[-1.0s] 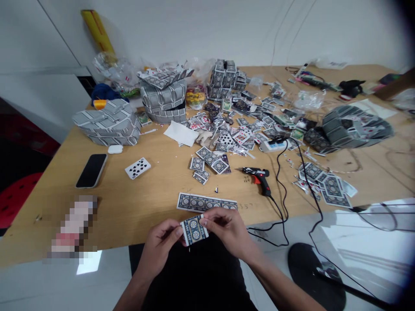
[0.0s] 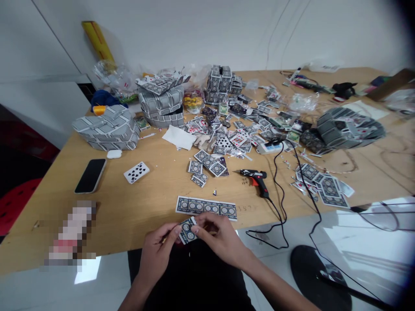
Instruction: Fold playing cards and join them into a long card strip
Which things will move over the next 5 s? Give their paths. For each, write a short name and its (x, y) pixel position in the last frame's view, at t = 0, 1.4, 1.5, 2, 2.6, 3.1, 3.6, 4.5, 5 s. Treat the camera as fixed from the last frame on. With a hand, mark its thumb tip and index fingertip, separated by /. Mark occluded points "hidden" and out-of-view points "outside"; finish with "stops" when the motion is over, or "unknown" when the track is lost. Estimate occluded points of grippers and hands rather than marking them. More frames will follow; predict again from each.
left hand: (180, 226)/(184, 231) (182, 228)/(184, 227) (181, 227)/(184, 227) (180, 226)/(183, 224) (192, 235)/(193, 229) (189, 234)/(188, 236) (192, 234)/(190, 237) (188, 234)/(189, 229) (187, 233)/(187, 239)
right hand: (191, 227)/(192, 227) (192, 227)/(189, 228) (191, 227)/(189, 228) (190, 225)/(194, 230) (195, 219)/(198, 224) (195, 221)/(197, 226) (192, 229)/(195, 229) (193, 227)/(199, 232) (191, 229)/(196, 234)

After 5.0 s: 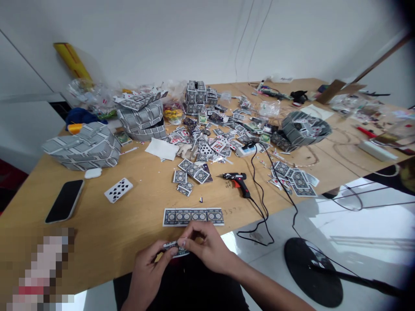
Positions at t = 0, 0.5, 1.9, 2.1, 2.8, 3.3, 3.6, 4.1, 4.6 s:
left hand: (175, 247)/(175, 253) (176, 247)/(175, 244) (170, 243)/(169, 244) (167, 241)/(168, 237) (171, 241)/(172, 243) (168, 241)/(173, 244) stops
right hand: (177, 242)/(182, 246) (176, 240)/(180, 244) (178, 234)/(181, 242) (177, 237)/(179, 243) (178, 238)/(179, 245) (174, 240)/(176, 245) stops

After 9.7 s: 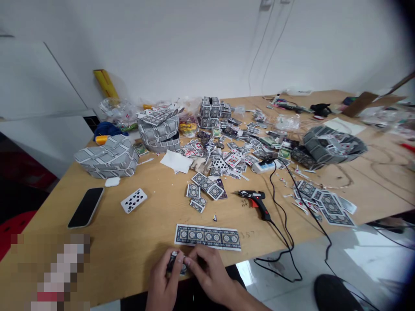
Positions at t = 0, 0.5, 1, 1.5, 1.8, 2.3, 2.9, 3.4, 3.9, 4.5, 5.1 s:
folded playing card with black patterned back: (178, 263) (175, 253) (173, 254) (166, 252) (165, 259) (162, 256) (164, 256) (164, 257) (166, 257) (170, 261) (175, 264)
long strip of joined playing cards: (207, 237) (207, 237) (207, 237) (210, 240) (209, 242) (206, 244) (207, 249) (207, 251) (207, 254) (206, 257) (204, 259)
left hand: (182, 256)/(183, 262) (179, 263)/(169, 241) (175, 265)/(172, 242) (167, 259)/(166, 244) (163, 251)/(167, 263) (164, 251)/(163, 250) (167, 252)/(166, 251) (170, 252)/(168, 250) (171, 253)/(171, 251) (175, 255)/(174, 259) (179, 257)/(179, 265)
right hand: (186, 258)/(191, 269) (185, 253)/(185, 262) (188, 249)/(188, 250) (199, 242)/(194, 229) (198, 240)/(193, 235) (198, 239)/(194, 239) (196, 246)/(192, 246) (196, 248)/(190, 248) (196, 252)/(188, 251) (194, 256)/(188, 259) (191, 259)/(186, 261)

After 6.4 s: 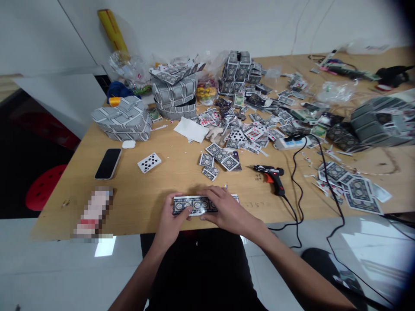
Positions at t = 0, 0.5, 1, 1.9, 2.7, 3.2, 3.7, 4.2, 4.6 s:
folded playing card with black patterned back: (185, 206) (187, 205) (191, 203) (193, 202) (193, 202) (193, 202) (193, 202) hidden hidden
long strip of joined playing cards: (207, 205) (208, 202) (212, 199) stops
flat playing card with black patterned back: (149, 162) (149, 162) (149, 162) (151, 161) (163, 200) (173, 207) (172, 206) (174, 210) (175, 212)
left hand: (192, 206)/(182, 196) (189, 213)/(183, 193) (191, 211)/(193, 199) (154, 171)/(158, 167) (158, 194)/(161, 191) (167, 202)/(172, 197) (165, 200)/(170, 195) (171, 204)/(178, 199) (175, 203)/(182, 200)
right hand: (202, 217)/(196, 196) (204, 213)/(196, 196) (208, 209)/(199, 193) (210, 210)/(202, 196) (197, 212)/(191, 193) (201, 214)/(198, 191) stops

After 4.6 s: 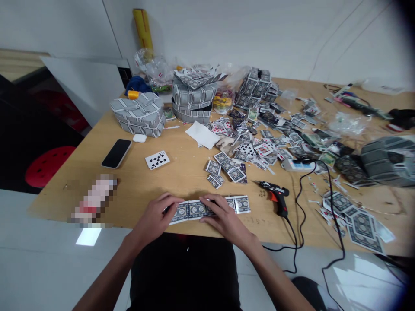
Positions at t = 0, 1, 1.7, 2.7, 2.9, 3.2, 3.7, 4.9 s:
long strip of joined playing cards: (219, 206) (218, 211) (217, 214) (215, 213) stops
flat playing card with black patterned back: (177, 213) (179, 207) (187, 211) (187, 210) (185, 210) stops
left hand: (178, 203)/(185, 202) (183, 202)/(181, 203) (188, 203)/(188, 206) (191, 207)/(187, 204) (187, 208)/(182, 195) (185, 215)/(190, 206) (196, 226)/(205, 212) (199, 215)/(203, 215)
right hand: (201, 219)/(198, 197) (201, 212)/(200, 202) (202, 211)/(203, 213) (201, 211)/(201, 211) (202, 212)/(200, 201) (212, 217)/(206, 209) (210, 221)/(201, 212) (210, 220)/(203, 216)

